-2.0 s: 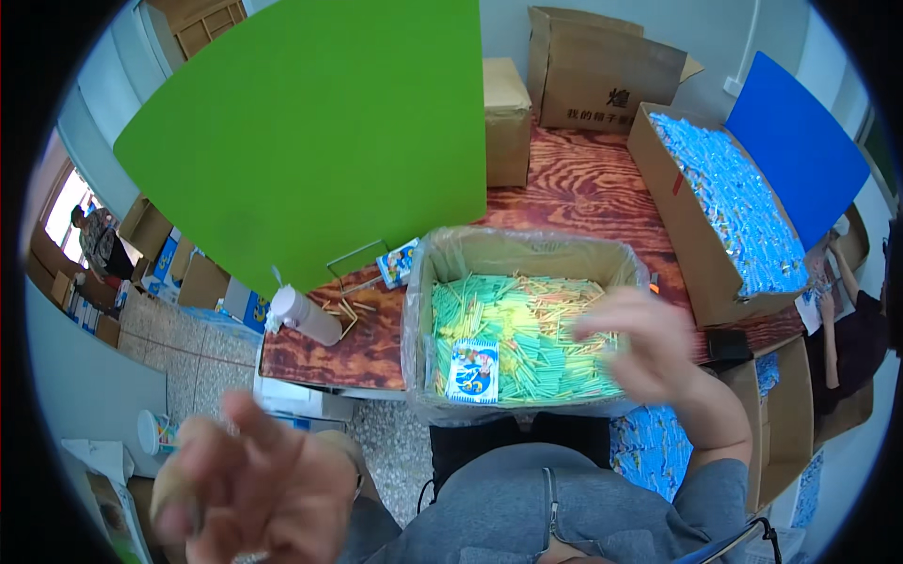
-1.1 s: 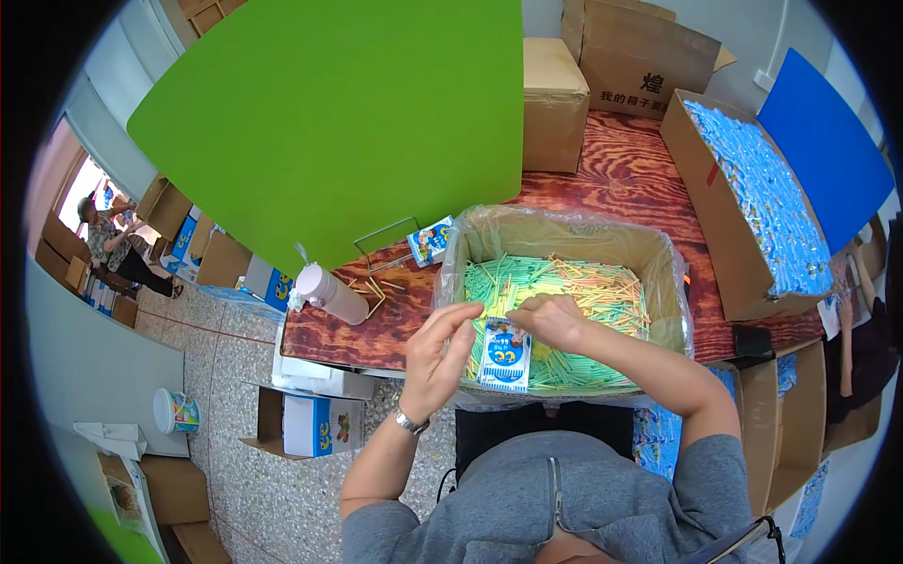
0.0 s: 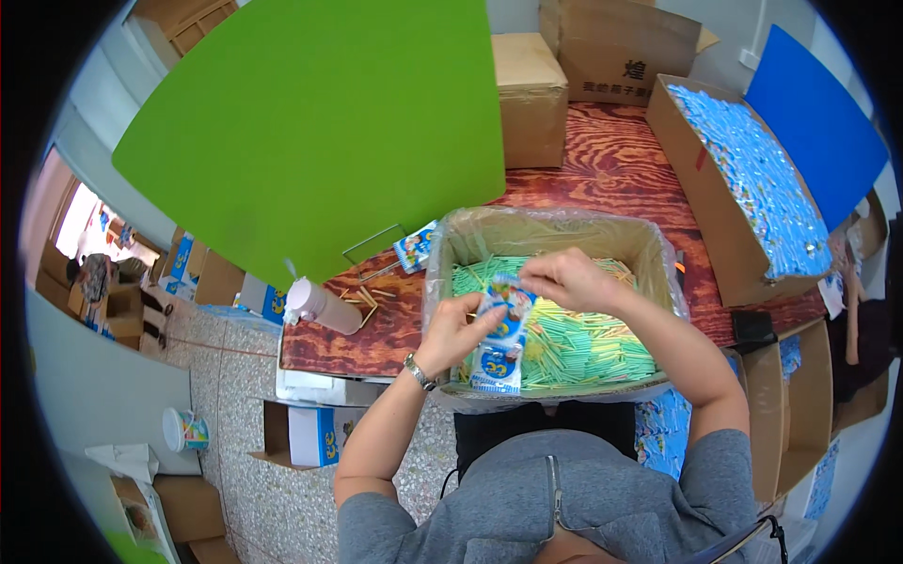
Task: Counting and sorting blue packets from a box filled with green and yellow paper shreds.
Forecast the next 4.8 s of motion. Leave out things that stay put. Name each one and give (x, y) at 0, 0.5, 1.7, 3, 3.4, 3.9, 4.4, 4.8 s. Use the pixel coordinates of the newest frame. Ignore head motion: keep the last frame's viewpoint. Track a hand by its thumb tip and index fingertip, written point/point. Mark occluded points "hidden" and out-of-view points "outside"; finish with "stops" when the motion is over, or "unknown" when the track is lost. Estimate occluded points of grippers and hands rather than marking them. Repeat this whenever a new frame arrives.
blue and white candy packet: (505, 312) (571, 251) (543, 232) (548, 240) (546, 233) (514, 256) (506, 233) (506, 233)
blue and white candy packet: (497, 365) (497, 365) (497, 365) (497, 365) (497, 365) (497, 365) (497, 355) (498, 341)
bunch of thin candy sticks: hidden hidden (601, 263) (570, 244) hidden hidden hidden hidden
left hand: (498, 309)/(497, 302) (557, 265)/(551, 267) (545, 255)/(538, 259) (547, 263)/(537, 257) (547, 259)/(545, 255) (495, 226)/(492, 215) (476, 218)/(477, 214) (498, 223)/(505, 228)
right hand: (524, 287)/(525, 284) (570, 237)/(572, 228) (599, 274)/(599, 284) (569, 256)/(554, 221) (560, 243)/(550, 182) (522, 257)/(524, 247) (502, 332)/(513, 313) (523, 319)/(522, 312)

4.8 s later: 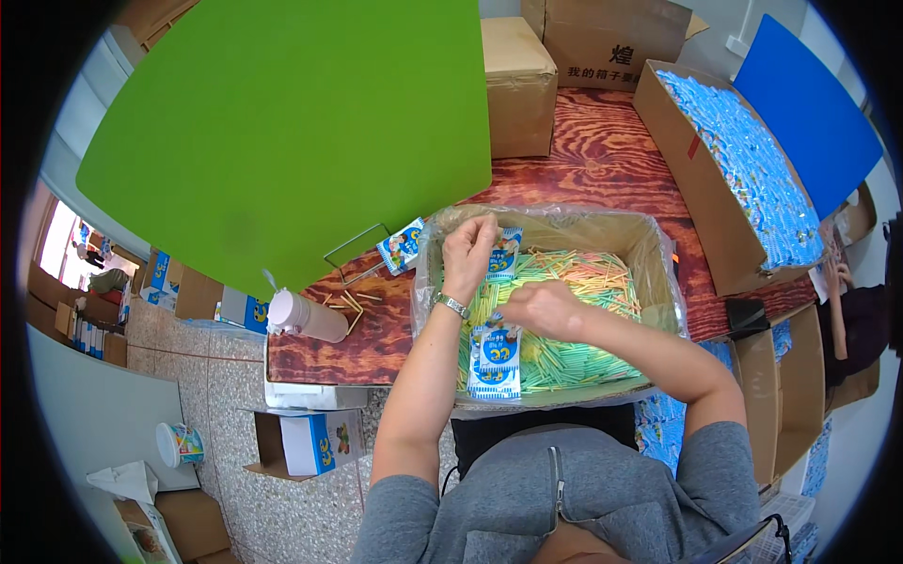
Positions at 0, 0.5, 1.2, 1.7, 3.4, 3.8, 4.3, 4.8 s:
blue and white candy packet: (495, 345) (549, 259) (546, 250) (543, 249) (536, 238) stops
bunch of thin candy sticks: hidden hidden hidden (597, 258) (585, 259) (599, 221) (574, 228) (566, 233)
left hand: (489, 220)/(497, 223) (543, 264)/(539, 269) (542, 267)/(527, 271) (539, 265)/(527, 269) (535, 252)/(528, 255) stops
right hand: (520, 320)/(518, 313) (558, 241)/(560, 229) (613, 272)/(614, 263) (612, 271)/(613, 265) (573, 245)/(570, 259) (592, 230)/(589, 227) (570, 250)/(560, 219) (576, 255)/(552, 216)

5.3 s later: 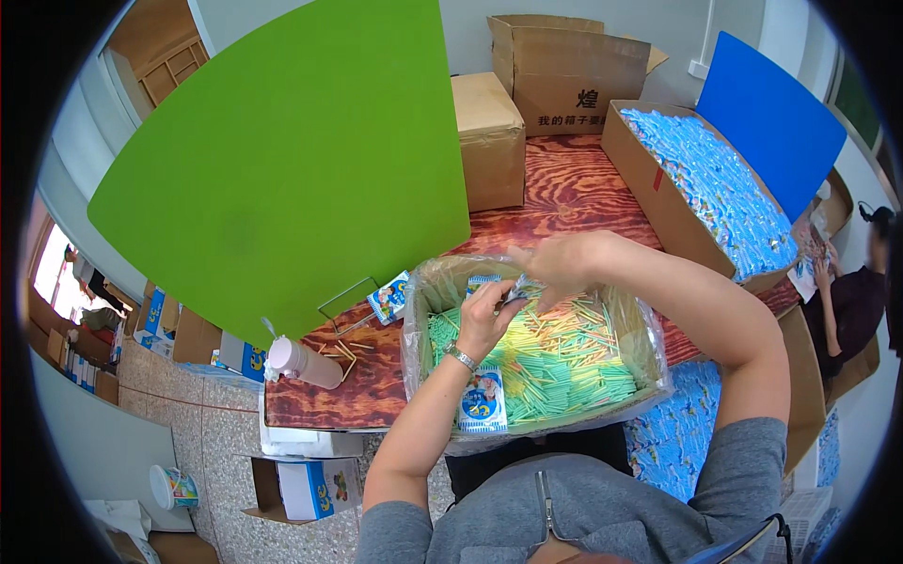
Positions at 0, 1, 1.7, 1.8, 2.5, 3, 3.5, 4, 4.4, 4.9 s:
blue and white candy packet: (516, 289) (479, 292) (486, 281) stops
blue and white candy packet: (481, 399) (481, 399) (492, 332) (510, 294) (521, 288) (516, 288) stops
left hand: (522, 300)/(514, 289) (442, 271)/(437, 261) (474, 276)/(488, 280) (497, 292)/(506, 296) (517, 309)/(501, 313) stops
right hand: (539, 310)/(523, 262) (478, 323)/(479, 303) (512, 316)/(516, 313) (523, 283)/(530, 281) (578, 322)/(574, 314) (598, 339)/(594, 332) (582, 310)/(589, 316) (581, 340)/(581, 327) (572, 339)/(573, 328) (571, 306)/(572, 312)

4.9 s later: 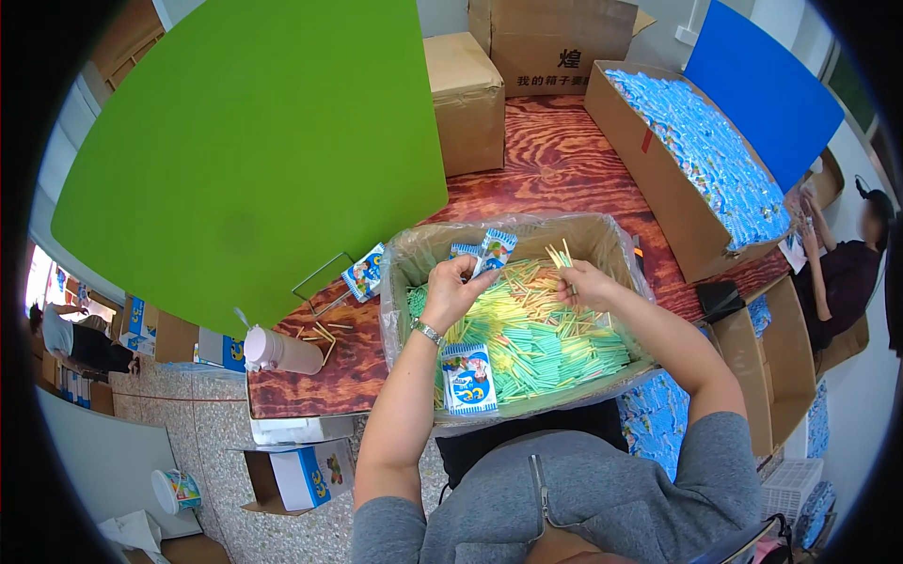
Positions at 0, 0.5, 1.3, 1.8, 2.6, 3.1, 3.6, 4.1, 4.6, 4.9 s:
blue and white candy packet: (494, 254) (488, 251) (497, 250) (491, 249) (469, 253) stops
blue and white candy packet: (468, 379) (468, 379) (468, 379) (468, 379) (468, 379) (449, 322) (506, 260) (502, 256) stops
bunch of thin candy sticks: (563, 262) (551, 256) (537, 232) (507, 238) hidden hidden hidden hidden hidden hidden
left hand: (495, 275)/(482, 279) (490, 272)/(477, 279) (492, 264)/(475, 263) (493, 264)/(480, 259) (358, 232)/(360, 225) (397, 238)/(402, 231) (502, 267)/(503, 270) (501, 268)/(488, 276) stops
right hand: (557, 273)/(559, 279) (544, 247)/(540, 257) (538, 245)/(551, 247) (517, 248)/(522, 226) (446, 313)/(437, 286) (451, 310)/(436, 292) (508, 243)/(517, 235) (558, 283)/(556, 266) (566, 280)/(561, 271) (560, 275)/(562, 281)

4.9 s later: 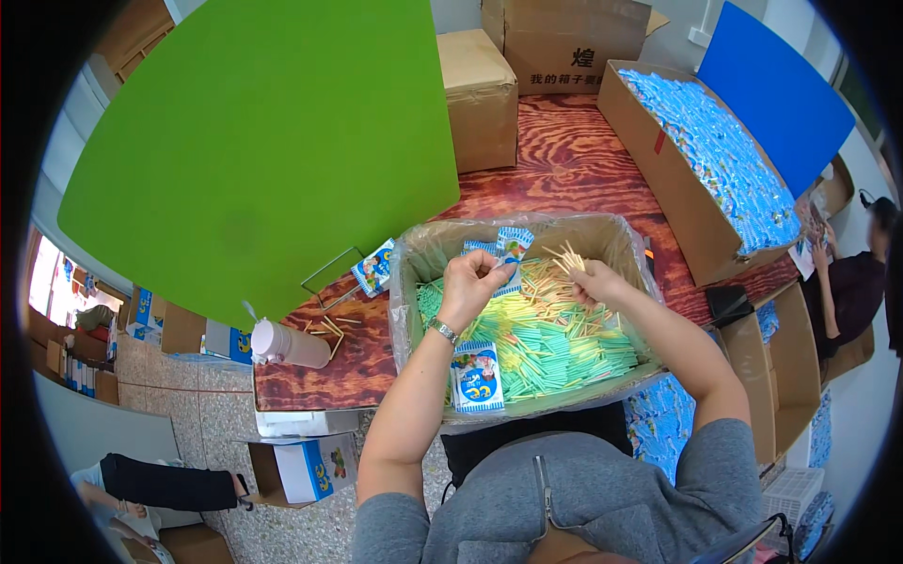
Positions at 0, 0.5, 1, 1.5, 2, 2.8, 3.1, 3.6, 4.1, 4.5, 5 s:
blue and white candy packet: (509, 255) (506, 252) (508, 255) (522, 253) (523, 263) (491, 257) (465, 281) (479, 261) stops
blue and white candy packet: (477, 376) (477, 376) (477, 376) (477, 376) (477, 376) (477, 376) (477, 376) (475, 376) (488, 301) (515, 268) (515, 269)
bunch of thin candy sticks: (569, 262) (566, 257) (559, 261) (558, 233) (540, 251) hidden hidden hidden hidden hidden hidden
left hand: (510, 268)/(497, 277) (507, 265)/(495, 273) (510, 268)/(497, 275) (512, 270)/(498, 267) (514, 273)/(503, 268) (496, 258)/(497, 259) (434, 232)/(440, 224) (433, 232)/(443, 230) (462, 238)/(490, 249) (514, 277)/(516, 275) (527, 287)/(520, 278)
right hand: (570, 275)/(572, 281) (556, 244)/(552, 254) (551, 250)/(552, 261) (546, 248)/(543, 214) (544, 279)/(537, 239) (507, 255)/(487, 206) (482, 278)/(468, 246) (482, 353)/(492, 336) (506, 284)/(507, 279) (523, 255)/(530, 246) (545, 269)/(535, 251)

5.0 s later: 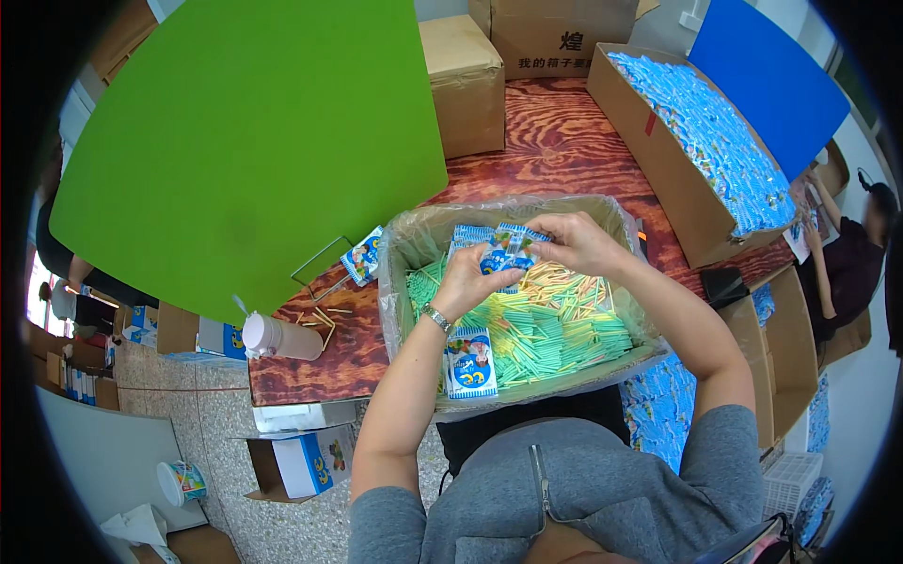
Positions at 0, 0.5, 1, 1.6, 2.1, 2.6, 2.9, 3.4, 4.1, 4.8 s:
blue and white candy packet: (504, 251) (477, 243) (487, 243) (516, 259) (510, 251) (507, 250) (505, 247) (502, 243) (503, 245) (506, 238)
blue and white candy packet: (528, 245) (501, 347) stops
bunch of thin candy sticks: hidden hidden hidden hidden hidden hidden (563, 254) (563, 245) (558, 243) (539, 214)
left hand: (517, 269)/(509, 260) (467, 232)/(478, 251) (480, 235)/(488, 257) (513, 267)/(499, 277) (509, 267)/(487, 273) (506, 263)/(479, 274) (502, 261)/(477, 272) (500, 260)/(479, 271) (502, 260)/(478, 272) (503, 256)/(486, 255)
right hand: (534, 251)/(524, 232) (510, 325)/(498, 305) (517, 280)/(523, 270) (517, 246)/(526, 236) (587, 290)/(579, 277) (585, 272)/(585, 266) (558, 262)/(557, 270) (551, 237)/(549, 249) (549, 233)/(545, 243) (537, 231)/(532, 212)

